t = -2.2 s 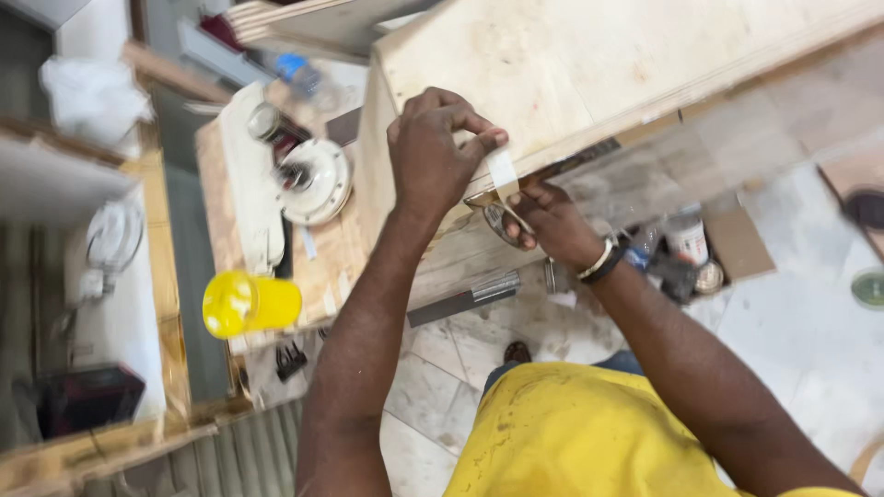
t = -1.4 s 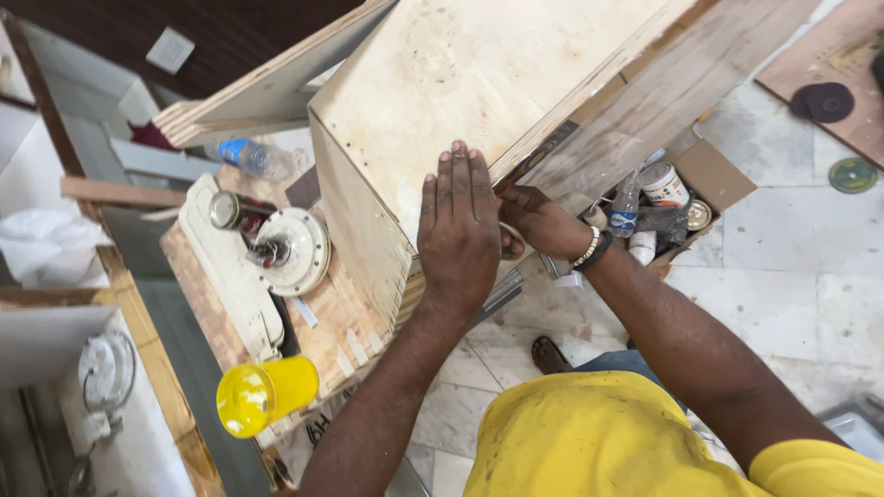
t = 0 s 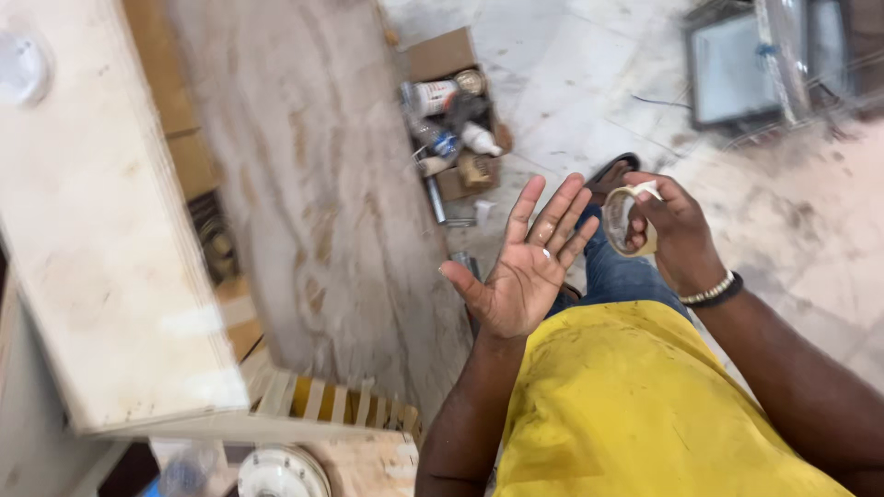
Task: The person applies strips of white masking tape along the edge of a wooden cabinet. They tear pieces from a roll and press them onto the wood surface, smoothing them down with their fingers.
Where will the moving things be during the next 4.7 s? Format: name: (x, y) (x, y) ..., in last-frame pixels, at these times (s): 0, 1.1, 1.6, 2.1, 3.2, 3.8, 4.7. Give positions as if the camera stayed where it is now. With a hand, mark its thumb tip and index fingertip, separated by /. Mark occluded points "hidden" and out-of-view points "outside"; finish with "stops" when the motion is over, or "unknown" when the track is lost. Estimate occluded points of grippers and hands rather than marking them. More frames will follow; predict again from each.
roll of white masking tape: (631, 221) (742, 239) (705, 217) (641, 264) (662, 242) (619, 267) (668, 225)
left hand: (440, 271)/(537, 181) (636, 290)/(683, 244) (604, 278)/(675, 240) (564, 266)/(641, 221) (598, 308)/(638, 236) (593, 281)/(650, 216) (591, 280)/(645, 231)
right hand: (635, 198)/(624, 185) (745, 299)/(739, 203) (680, 287)/(695, 183) (633, 375)/(626, 237) (653, 326)/(656, 210) (664, 346)/(641, 222) (670, 305)/(677, 186)

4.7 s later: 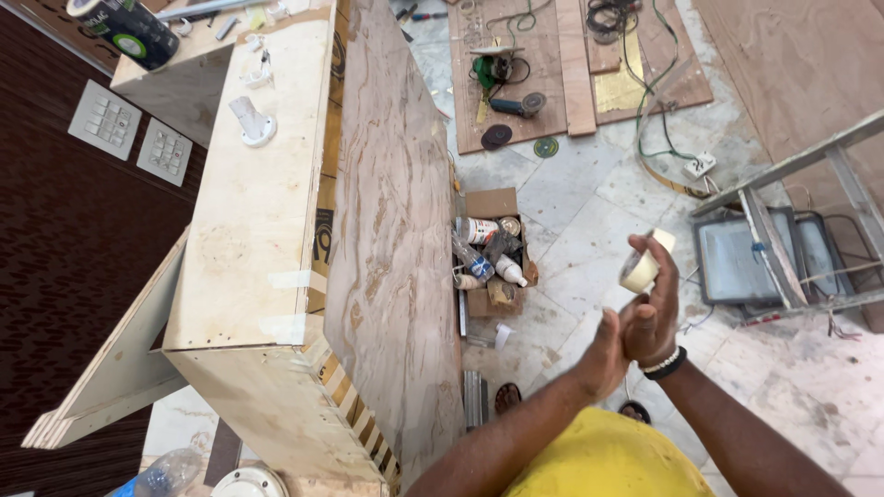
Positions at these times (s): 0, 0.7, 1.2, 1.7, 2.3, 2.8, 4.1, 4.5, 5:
roll of white masking tape: (645, 261) (670, 245) (686, 223) (663, 285) (675, 294) (633, 276) (704, 333) (708, 342) (699, 333)
left hand: (599, 312)/(653, 296) (605, 306)/(665, 288) (600, 302)/(657, 271) (550, 280)/(636, 233) (667, 355)/(784, 311) (620, 358)/(736, 304) (575, 248)/(732, 248) (575, 260)/(729, 268) (586, 310)/(717, 291)
right hand: (650, 312)/(653, 241) (668, 290)/(671, 226) (669, 284)/(682, 210) (640, 291)/(681, 255) (715, 319)/(709, 296) (680, 297)/(667, 278) (726, 350)/(714, 323) (706, 349)/(703, 347) (738, 346)/(703, 343)

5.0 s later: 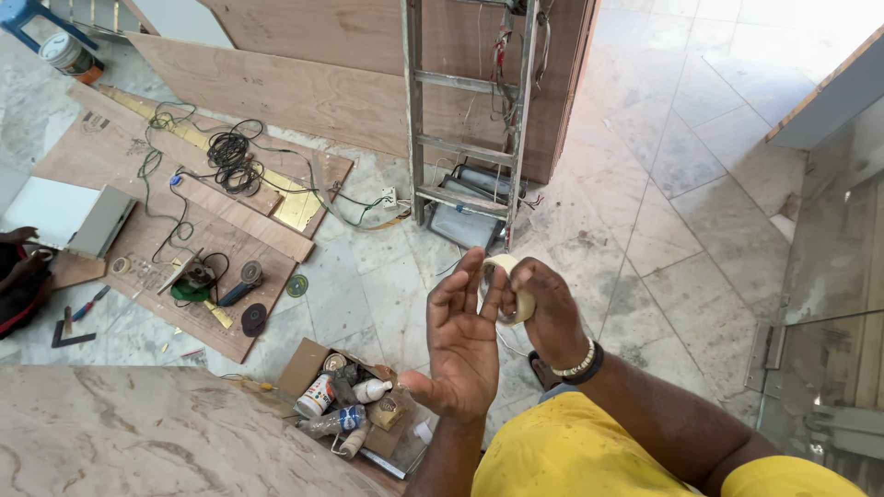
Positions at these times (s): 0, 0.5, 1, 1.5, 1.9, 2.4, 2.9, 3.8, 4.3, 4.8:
roll of white masking tape: (506, 289) (513, 274) (520, 260) (528, 241) (463, 285) (446, 320) (398, 356) (339, 397) (353, 440) (359, 459)
left hand: (400, 384)/(461, 274) (443, 399)/(496, 263) (530, 430)/(548, 303) (612, 421)/(545, 317) (476, 351)/(479, 324) outside outside outside outside outside
right hand: (526, 273)/(515, 290) (509, 287)/(489, 276) (571, 229)/(526, 229) (559, 222)/(537, 209) (455, 303)/(451, 281) (443, 330)/(430, 315) (399, 365)/(385, 355) (342, 403)/(329, 408) (359, 444)/(345, 453) (365, 467)/(354, 476)

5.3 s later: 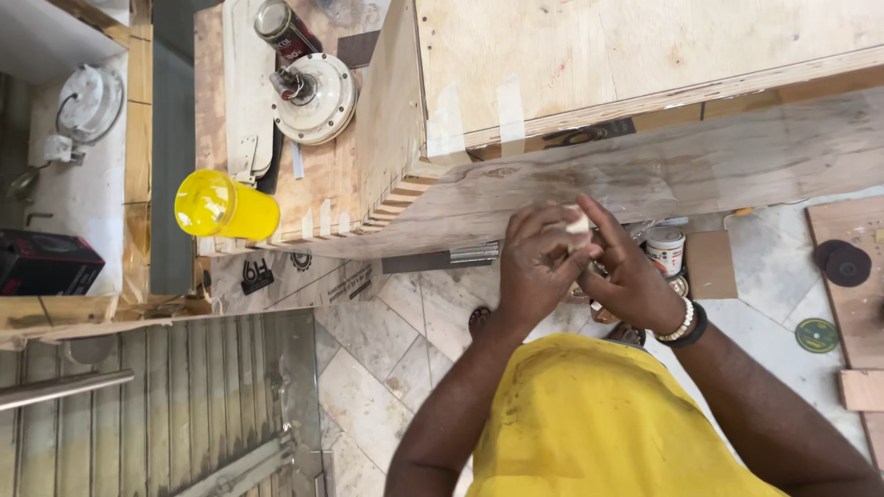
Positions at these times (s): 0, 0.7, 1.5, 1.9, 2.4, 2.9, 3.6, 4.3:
roll of white masking tape: (576, 228) (617, 255) (554, 181) (546, 184) (550, 191) (525, 216) (619, 270) (596, 194)
left hand: (598, 252)/(583, 229) (615, 266)/(596, 214) (580, 95)/(565, 91) (573, 94)/(540, 41) (560, 155)/(559, 101) (550, 132)/(560, 94) (637, 297)/(617, 243) (653, 64)/(625, 55)
right hand: (579, 278)/(583, 197) (619, 283)/(631, 216) (566, 155)/(558, 166) (561, 158)/(548, 167) (556, 162)/(545, 173) (553, 170)/(545, 175) (609, 299)/(627, 213) (619, 158)/(587, 166)

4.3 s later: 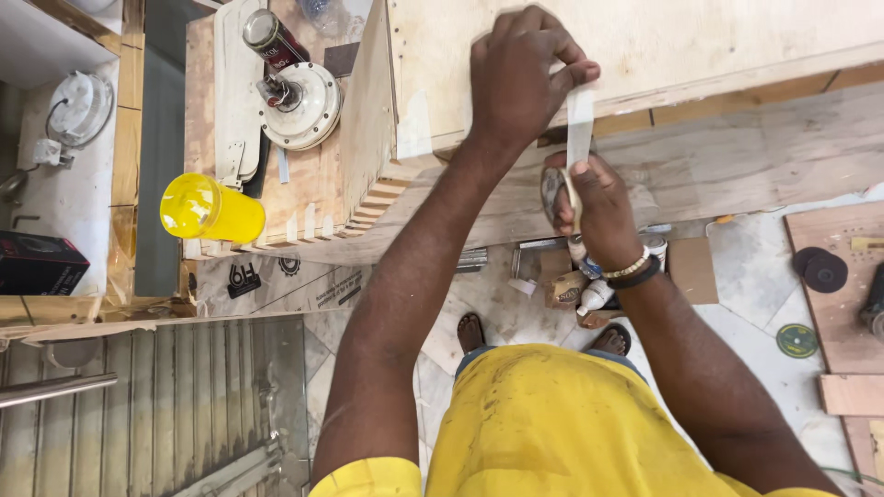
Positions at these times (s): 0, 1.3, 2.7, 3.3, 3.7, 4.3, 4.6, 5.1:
roll of white masking tape: (561, 196) (596, 256) (589, 297) (589, 300) (621, 251) (636, 178) (624, 177) (642, 180)
right hand: (580, 161)/(553, 170) (610, 201)/(606, 222) (595, 255)/(588, 263) (596, 257)/(597, 270) (609, 263)/(641, 191) (664, 151)/(640, 159) (648, 138)/(631, 147) (641, 157)/(626, 164)

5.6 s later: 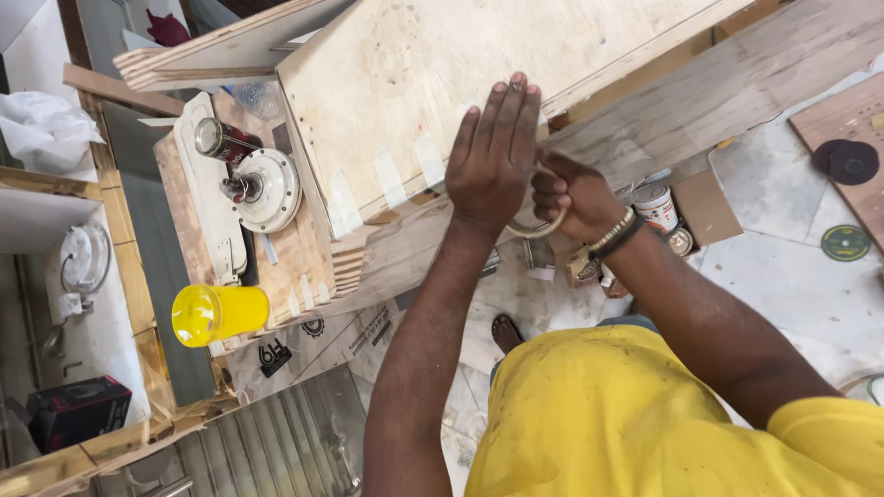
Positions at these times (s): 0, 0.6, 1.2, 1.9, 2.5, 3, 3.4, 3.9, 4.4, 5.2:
roll of white masking tape: (535, 207) (564, 195) (706, 230) (732, 246) (840, 137) outside outside outside (685, 181) (611, 178)
left hand: (526, 124)/(528, 87) (490, 218)/(470, 192) (527, 139)/(534, 114) (586, 132)/(583, 126) (575, 126)/(577, 122) (577, 122)/(576, 118) (559, 128)/(556, 123) (570, 128)/(562, 129) (684, 161)/(664, 141) (613, 68)/(590, 75)
right hand: (551, 158)/(545, 167) (593, 160)/(552, 140) (749, 190)/(700, 184) (769, 212)/(720, 206) outside/(868, 73) outside outside outside (676, 223)/(663, 134) (605, 153)/(580, 149)

